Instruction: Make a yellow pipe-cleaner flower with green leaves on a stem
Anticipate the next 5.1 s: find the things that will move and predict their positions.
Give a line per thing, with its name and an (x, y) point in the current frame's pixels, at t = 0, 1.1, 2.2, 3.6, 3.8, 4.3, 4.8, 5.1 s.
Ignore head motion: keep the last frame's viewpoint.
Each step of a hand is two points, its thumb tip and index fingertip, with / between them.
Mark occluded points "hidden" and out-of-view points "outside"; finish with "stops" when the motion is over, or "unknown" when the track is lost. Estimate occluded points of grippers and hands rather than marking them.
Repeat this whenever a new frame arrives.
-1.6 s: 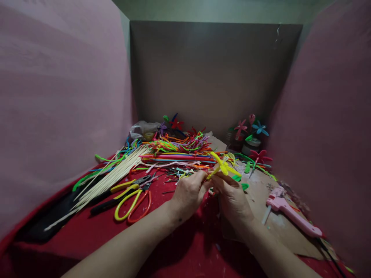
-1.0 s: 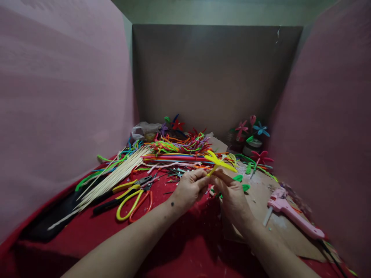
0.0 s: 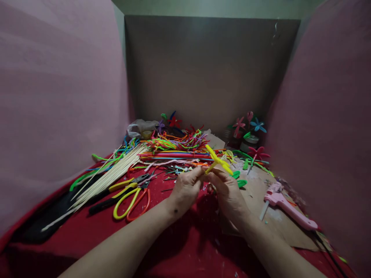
yellow pipe-cleaner flower: (217, 161) (220, 161) (218, 160) (220, 160) (221, 160) (216, 175) (212, 176) (215, 174)
left hand: (206, 176)/(207, 184) (213, 179)/(211, 182) (211, 174)/(211, 177) (212, 175)/(213, 179) (214, 176)/(216, 182) (197, 163)/(201, 192) (208, 183)/(212, 197) (206, 193)/(213, 195)
right hand: (208, 174)/(205, 170) (213, 175)/(211, 170) (211, 175)/(207, 169) (211, 176)/(207, 172) (211, 175)/(209, 172) (211, 182)/(209, 181) (205, 187)/(200, 186) (209, 183)/(204, 182)

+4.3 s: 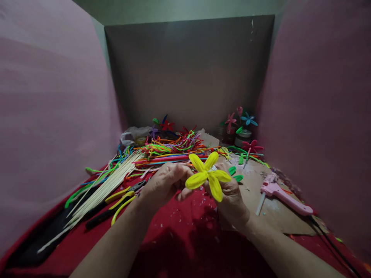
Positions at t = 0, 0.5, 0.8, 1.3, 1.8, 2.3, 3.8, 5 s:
yellow pipe-cleaner flower: (208, 174) (202, 175) (205, 174) (206, 172) (207, 172) (217, 158) (212, 159) (208, 159)
left hand: (182, 165)/(192, 193) (197, 184)/(202, 197) (195, 193)/(203, 194) (211, 205)/(214, 205) (220, 194)/(215, 203) (198, 180)/(197, 183) (205, 177)/(205, 183) (203, 176)/(201, 182)
right hand: (203, 182)/(201, 180) (198, 187)/(192, 187) (202, 182)/(196, 182) (205, 180)/(200, 178) (205, 181)/(200, 178) (208, 171)/(207, 171) (205, 175)/(203, 172) (203, 175)/(198, 170)

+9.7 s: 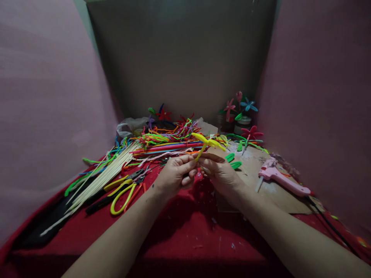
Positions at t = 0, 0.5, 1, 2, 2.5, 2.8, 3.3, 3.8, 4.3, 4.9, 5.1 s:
yellow pipe-cleaner flower: (206, 143) (208, 145) (205, 141) (209, 147) (206, 144) (206, 143) (212, 144) (211, 146) (207, 142) (224, 131) (227, 130)
roll of yellow floral tape: hidden hidden hidden hidden hidden hidden (205, 170) hidden hidden (210, 158) (212, 157)
left hand: (198, 161)/(199, 165) (194, 166)/(198, 168) (199, 160)/(198, 166) (194, 165)/(198, 165) (198, 161)/(198, 166) (198, 162)/(197, 167) (200, 166)/(199, 165) (196, 164)/(199, 164) (197, 161)/(196, 166) (188, 151)/(189, 155) (186, 153)/(187, 156)
right hand: (201, 162)/(198, 156) (199, 160)/(198, 156) (199, 161)/(195, 156) (199, 162)/(197, 158) (197, 161)/(194, 160) (198, 162)/(191, 155) (200, 159)/(200, 158) (199, 159)/(196, 158) (199, 161)/(195, 157) (212, 150)/(207, 147) (216, 148)/(213, 146)

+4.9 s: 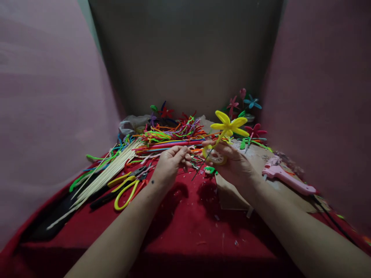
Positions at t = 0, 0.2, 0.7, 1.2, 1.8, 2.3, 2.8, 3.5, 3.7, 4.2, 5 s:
yellow pipe-cleaner flower: (228, 127) (231, 127) (222, 133) (219, 135) (219, 135) (213, 135) (213, 139) (216, 136) (216, 136) (252, 119) (278, 120)
green pipe-cleaner leaf: (232, 155) (232, 155) (232, 155) (232, 155) (232, 155) (232, 155) (232, 155) (232, 155) (232, 155) (232, 155) (217, 153)
roll of yellow floral tape: (214, 155) (216, 154) (210, 156) (209, 159) hidden hidden hidden hidden hidden (231, 144) (247, 140)
left hand: (191, 148)/(192, 152) (189, 150)/(189, 153) (191, 150)/(190, 149) (194, 151)/(194, 154) (205, 156)/(210, 154) (206, 155)/(204, 158) (203, 159)/(204, 164) (202, 158)/(203, 161) (202, 158)/(202, 164) (207, 151)/(208, 156) (208, 162)/(208, 164)
right hand: (215, 147)/(210, 144) (220, 145)/(216, 143) (215, 150)/(209, 148) (210, 154)/(205, 152) (209, 150)/(207, 148) (205, 153)/(200, 151) (204, 157)/(202, 155) (205, 154)/(200, 152) (205, 155)/(200, 153) (233, 139)/(227, 136) (254, 132)/(249, 129)

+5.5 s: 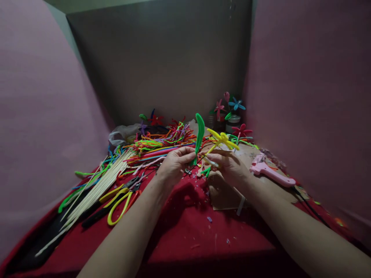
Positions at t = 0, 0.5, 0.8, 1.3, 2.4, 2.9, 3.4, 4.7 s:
yellow pipe-cleaner flower: (221, 140) (217, 142) (212, 141) (212, 141) (211, 140) (211, 141) (211, 140) (218, 139)
green pipe-cleaner leaf: (199, 135) (209, 140) (205, 139) (204, 140) (203, 136) (206, 135) (212, 146) (224, 147)
left hand: (197, 154)/(194, 154) (204, 158)/(201, 160) (204, 157)/(200, 159) (205, 165)/(207, 161) (206, 160)/(200, 160) (206, 164)/(201, 167) (206, 161)/(202, 166) (206, 162)/(207, 164)
right hand: (210, 156)/(206, 154) (206, 158)/(205, 160) (204, 158)/(203, 162) (205, 158)/(204, 161) (205, 160)/(201, 157) (206, 163)/(202, 159) (205, 160)/(200, 159) (207, 156)/(204, 158)

